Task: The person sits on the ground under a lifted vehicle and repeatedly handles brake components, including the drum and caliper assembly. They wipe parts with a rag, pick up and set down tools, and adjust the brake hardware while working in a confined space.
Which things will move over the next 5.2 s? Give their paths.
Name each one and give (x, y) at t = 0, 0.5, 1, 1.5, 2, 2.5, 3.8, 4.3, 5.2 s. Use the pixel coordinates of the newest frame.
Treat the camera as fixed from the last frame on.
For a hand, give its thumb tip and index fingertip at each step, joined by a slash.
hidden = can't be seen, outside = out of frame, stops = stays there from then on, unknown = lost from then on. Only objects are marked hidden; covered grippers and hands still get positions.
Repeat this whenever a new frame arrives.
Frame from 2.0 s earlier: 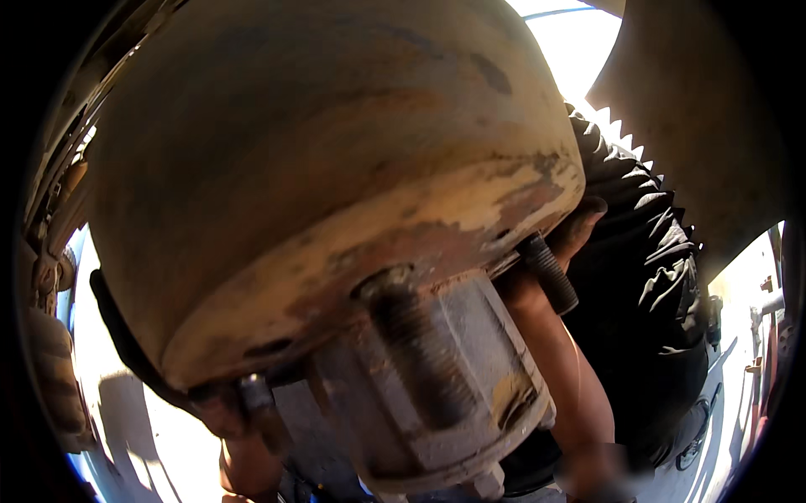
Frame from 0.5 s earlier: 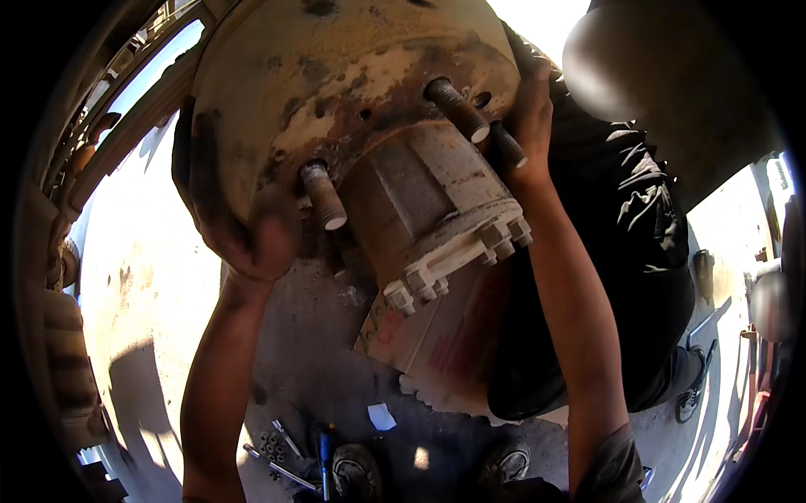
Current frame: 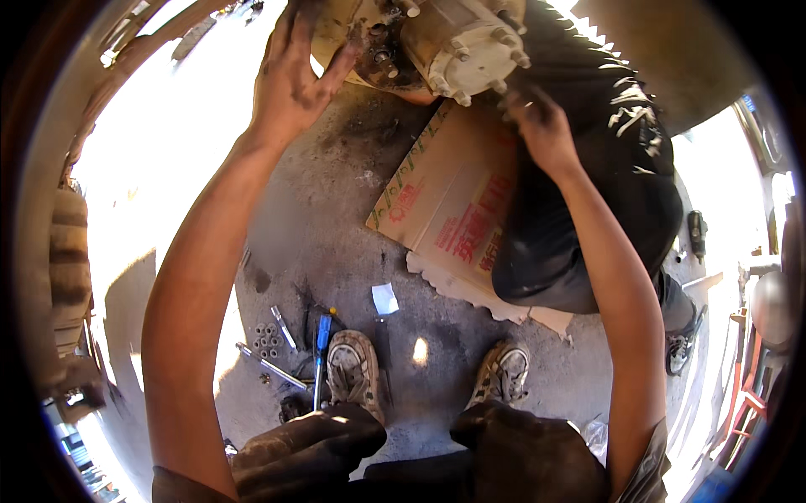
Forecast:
rusty brake drum with studded hub: (409, 38) (411, 21) (413, 4) stops
black hand brush: hidden (603, 480) (572, 462) (575, 457) (647, 420) (551, 113) (510, 92) (529, 112) (510, 246)
left hand: (347, 44)/outside (304, 290)/(299, 264) (339, 284)/(339, 262) (333, 341)/(343, 319) (373, 359)/(372, 331) (374, 395)/(368, 372) (394, 411)/(389, 387) (388, 398)/(383, 381) (375, 380)/(379, 376)
right hand: (518, 103)/(511, 97) (555, 390)/(553, 381) (563, 465)/(576, 465) (561, 457)/(570, 457) (636, 418)/(637, 404) (530, 126)/(547, 122) (514, 122)/(516, 106) (513, 120)/(489, 60) (535, 223)/(508, 195)

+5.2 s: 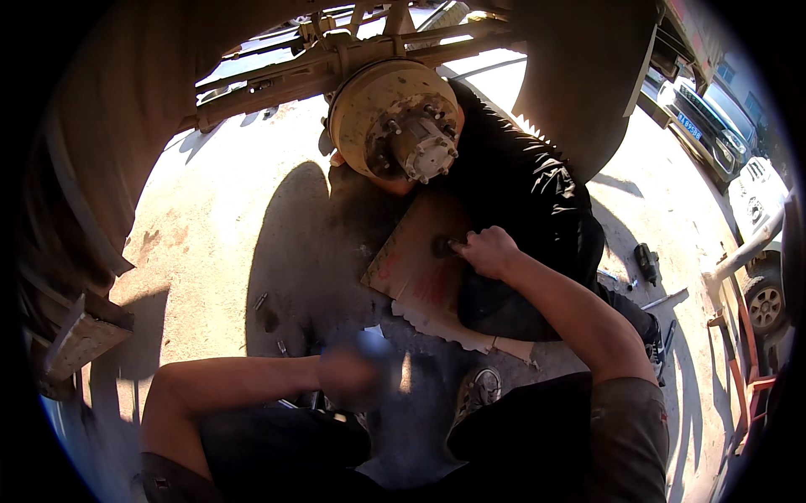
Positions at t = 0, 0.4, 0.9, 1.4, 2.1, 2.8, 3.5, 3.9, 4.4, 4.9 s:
black hand brush: (448, 246) (444, 169) (455, 156) (459, 144) (427, 359) (415, 386) (450, 418) (474, 383) (543, 383) (533, 379)
left hand: (365, 394)/(369, 393) (365, 388)/(371, 388) (379, 401)/(376, 387) (376, 404)/(371, 389) (374, 400)/(372, 388) (394, 423)/(392, 412) (377, 411)/(372, 398) (382, 401)/(366, 392) (404, 396)/(394, 394) (415, 399)/(402, 401)
right hand: (474, 254)/(455, 240) (469, 199)/(461, 179) (473, 183)/(472, 167) (473, 167)/(476, 156) (430, 340)/(440, 325) (425, 401)/(422, 395) (462, 431)/(460, 422) (494, 381)/(495, 372) (555, 384)/(556, 376) (553, 375)/(562, 371)

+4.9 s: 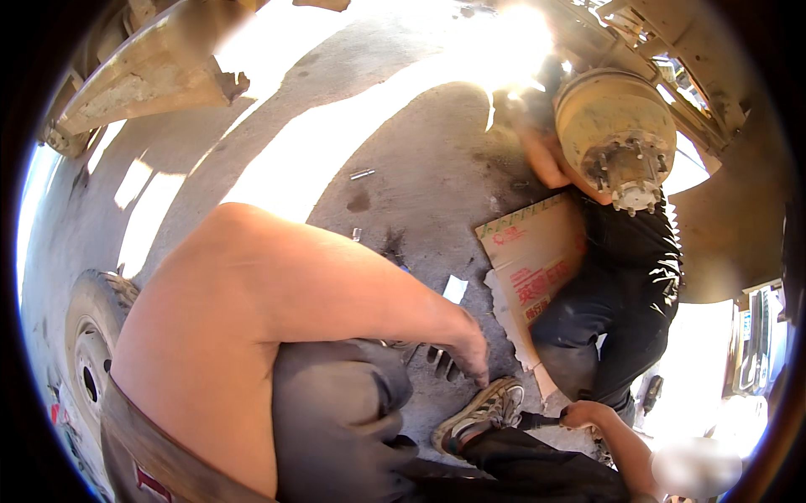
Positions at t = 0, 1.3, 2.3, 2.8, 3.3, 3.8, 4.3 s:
rusty brake drum with studded hub: (615, 136) (622, 151) (624, 143) (625, 140) (636, 146) (623, 155) (623, 155)
left hand: (490, 388)/(463, 377) (611, 144)/(603, 93) (650, 129)/(657, 111) (639, 130)/(649, 111) (574, 166)/(599, 156) (554, 261)/(560, 235) (483, 316)/(492, 295)
right hand: (559, 431)/(563, 433) (683, 169)/(681, 145) (675, 173)/(674, 157) (673, 183)/(667, 175) (561, 406)/(568, 393) (496, 458)/(503, 451) (501, 457)/(514, 449)

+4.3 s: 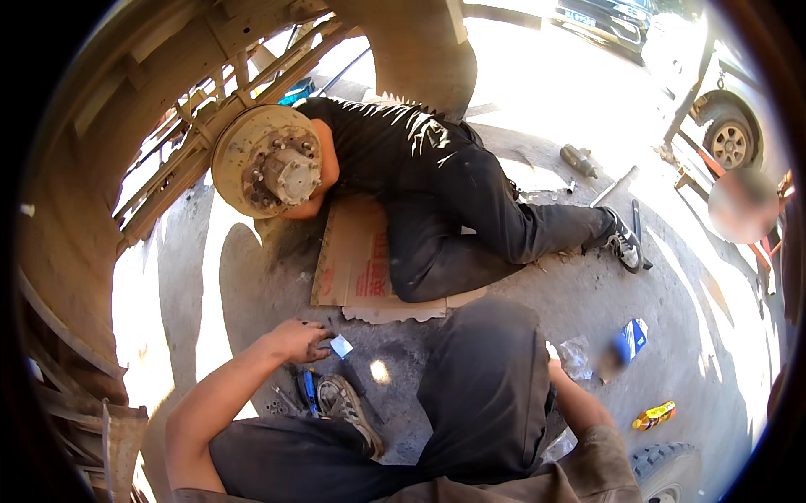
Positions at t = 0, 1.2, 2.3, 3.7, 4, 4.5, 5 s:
black hand brush: hidden (475, 317) (471, 311) (376, 341) (377, 348) (403, 346) (360, 343)
left hand: (331, 356)/(330, 337) (323, 360)/(323, 343) (321, 366)/(320, 351) (313, 368)/(313, 351) (325, 356)/(323, 343) (329, 358)/(329, 344) (327, 352)/(323, 342)
right hand: (524, 365)/(528, 347) (477, 319)/(480, 306) (472, 307)/(475, 301) (387, 338)/(386, 331) (389, 343)/(387, 339) (424, 340)/(421, 338) (371, 337)/(369, 336)

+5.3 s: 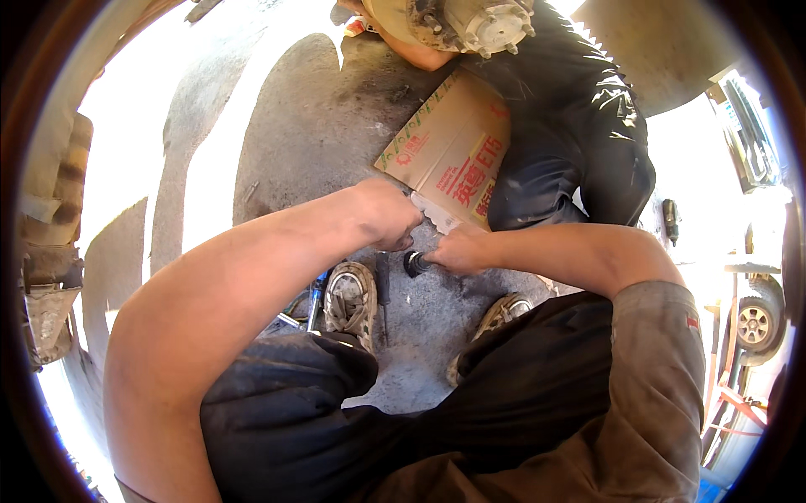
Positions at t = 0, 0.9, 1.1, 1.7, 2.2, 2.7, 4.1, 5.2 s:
rusty brake drum with studded hub: (447, 20) (447, 20) (447, 20) (447, 20) (447, 20) (447, 20) outside outside
black hand brush: (417, 262) (414, 258) (425, 257) (438, 265) (455, 272) (464, 272) (499, 274) (499, 274)
left hand: (403, 244)/(398, 228) (407, 253)/(406, 234) (409, 249)/(408, 230) (409, 247)/(408, 229) (419, 244)/(418, 224) (395, 142)/(387, 133) outside (540, 52)/(512, 35)
right hand: (451, 265)/(446, 263) (443, 264)/(434, 260) (455, 262)/(446, 259) (459, 266)/(457, 263) (480, 276)/(475, 275) (499, 281)/(477, 274) outside (336, 52)/(319, 49)

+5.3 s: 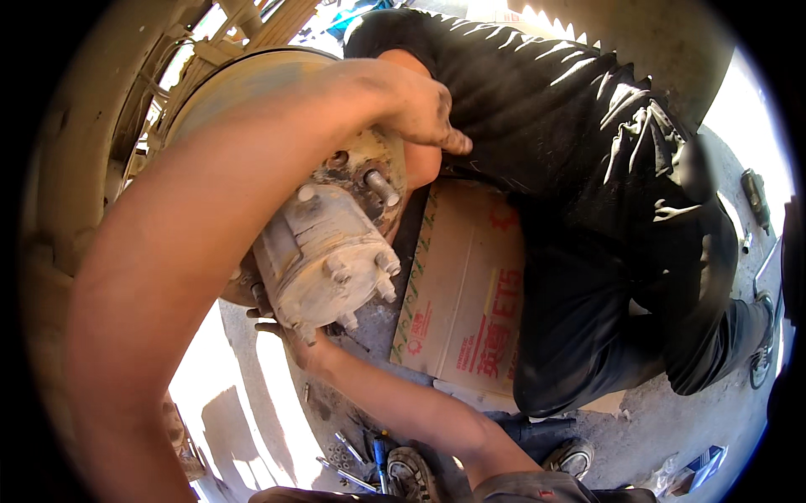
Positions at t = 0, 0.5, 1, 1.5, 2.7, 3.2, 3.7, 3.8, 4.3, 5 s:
rusty brake drum with studded hub: (296, 191) (289, 201) (296, 194) (265, 229) (183, 286) (181, 285) (256, 199) (247, 206) (172, 277) (232, 219)
left hand: (467, 147)/(422, 132) (319, 110)/(284, 64) (243, 136)/(225, 95) (217, 173)/(188, 134) (269, 234)/(207, 239) (246, 225)/(183, 212) (401, 137)/(367, 85) (376, 132)/(338, 76) (249, 239)/(185, 208) (362, 127)/(335, 97)
right hand: (277, 299)/(264, 293) (318, 281)/(303, 284) (402, 221)/(372, 220) (398, 250)/(377, 247) (303, 122)/(320, 53) (350, 99)/(348, 83) (370, 256)/(351, 267) (392, 240)/(378, 246) (330, 134)/(354, 69) (344, 274)/(329, 275)

